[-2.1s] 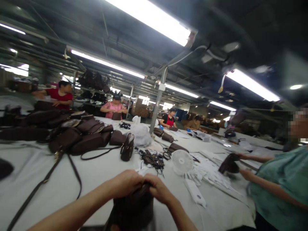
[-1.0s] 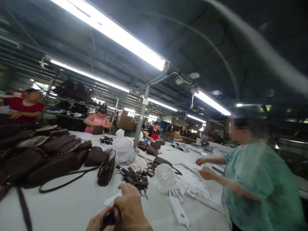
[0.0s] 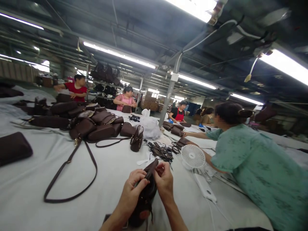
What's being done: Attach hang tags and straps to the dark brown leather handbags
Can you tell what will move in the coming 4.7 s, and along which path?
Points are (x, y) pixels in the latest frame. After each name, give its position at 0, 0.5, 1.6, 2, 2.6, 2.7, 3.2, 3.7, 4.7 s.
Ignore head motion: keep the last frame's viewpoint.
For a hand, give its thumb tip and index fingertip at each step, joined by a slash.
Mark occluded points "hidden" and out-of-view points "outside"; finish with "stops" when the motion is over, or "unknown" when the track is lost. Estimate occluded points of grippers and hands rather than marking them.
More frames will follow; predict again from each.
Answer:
dark brown leather handbag: (144, 196) (146, 192) (153, 194) (155, 173) (155, 194) (155, 199) (145, 201) (146, 196) (144, 197)
left hand: (147, 179)/(147, 185) (145, 193)/(145, 190) (142, 172)/(150, 171) unknown
right hand: (152, 168)/(156, 167) (155, 167)/(154, 166) (154, 174)/(155, 174) (159, 176)/(161, 177) unknown

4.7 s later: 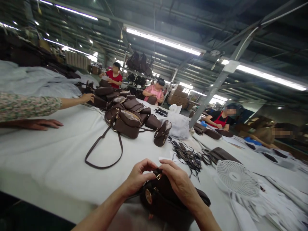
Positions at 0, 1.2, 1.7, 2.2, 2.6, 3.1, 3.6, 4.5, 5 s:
dark brown leather handbag: (168, 202) (180, 208) (187, 208) (181, 205) (180, 205) (178, 206) (176, 205) (177, 206) (182, 202)
left hand: (156, 177)/(156, 169) (167, 200)/(168, 188) (171, 201)/(180, 194) (171, 197)/(171, 194) (174, 190)/(167, 194) (173, 192)/(170, 188) (169, 191)/(170, 188) (168, 199)/(174, 198) unknown
right hand: (166, 169)/(157, 169) (181, 191)/(178, 196) (182, 186)/(180, 191) (184, 189)/(181, 190) (184, 187)/(182, 190) (184, 186)/(184, 190) (182, 185)/(183, 188) (181, 185)/(182, 189) unknown

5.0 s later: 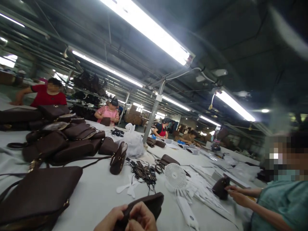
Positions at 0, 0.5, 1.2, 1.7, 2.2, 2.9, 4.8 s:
dark brown leather handbag: outside (137, 223) outside (126, 222) (182, 157) (185, 163) (185, 163)
dark brown leather handbag: (41, 196) (41, 196) (41, 196) (41, 196) (46, 196) (68, 198) (108, 217)

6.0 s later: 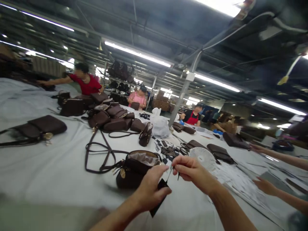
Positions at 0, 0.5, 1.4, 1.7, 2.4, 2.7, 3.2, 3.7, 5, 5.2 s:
black hang tag with string: (159, 196) (127, 223) (130, 178) (129, 173) (129, 171) (129, 171) (131, 170) (134, 168) stops
left hand: (164, 190)/(168, 175) (138, 204)/(140, 203) (121, 155)/(122, 157) (120, 154)/(119, 159) (122, 162)/(123, 155) (122, 160)/(124, 154) (108, 164)/(115, 163) (117, 160)/(118, 155) (118, 156)/(120, 156) (118, 155)/(119, 156)
right hand: (175, 166)/(172, 166) (139, 179)/(139, 179) (127, 160)/(125, 163) (125, 156)/(125, 158) (124, 155)/(123, 156) (123, 156)/(123, 156) (123, 160)/(118, 161) (122, 157)/(120, 159) (123, 155)/(121, 157) (123, 155)/(121, 157)

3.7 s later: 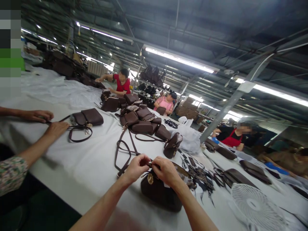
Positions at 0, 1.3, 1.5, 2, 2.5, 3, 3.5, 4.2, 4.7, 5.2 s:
black hang tag with string: (167, 184) (168, 181) (168, 179) (169, 179) (172, 179) (168, 179) (167, 180) (165, 181) (154, 158) (141, 153)
left hand: (149, 168)/(151, 163) (150, 163)/(152, 164) (151, 162)/(151, 164) (153, 165)/(152, 168) (154, 164)/(150, 166) (153, 163)/(150, 166) (152, 163)/(150, 163) (151, 164)/(153, 159) (147, 159)/(149, 156) (140, 154)/(140, 152)
right hand: (154, 166)/(151, 168) (155, 164)/(152, 166) (155, 163)/(152, 165) (155, 163)/(154, 166) (154, 163)/(152, 165) (156, 164)/(154, 168) (157, 161)/(154, 162) (175, 191)/(154, 174) (158, 166)/(154, 168) (151, 165)/(149, 163)

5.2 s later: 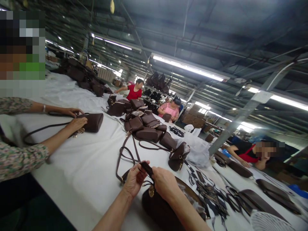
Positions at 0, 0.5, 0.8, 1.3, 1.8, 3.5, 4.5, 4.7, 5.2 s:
dark brown leather handbag: (171, 207) (171, 207) (179, 209) (182, 219) outside outside outside outside (195, 219)
black hang tag with string: (147, 169) (152, 172) (132, 206) outside stops
left hand: (144, 164)/(144, 162) (149, 173)/(151, 169) (116, 199)/(116, 203) (142, 160)/(144, 164) (182, 142)/(196, 144) (178, 183)/(177, 181) (165, 170)/(160, 163) (174, 162)/(172, 151) (180, 155)/(176, 151)
right hand: (155, 179)/(153, 175) (152, 180)/(150, 177) (168, 194)/(166, 171) (170, 206)/(168, 182) (174, 157)/(172, 157) outside outside/(183, 224) (222, 210)/(211, 206) (212, 187)/(218, 194)

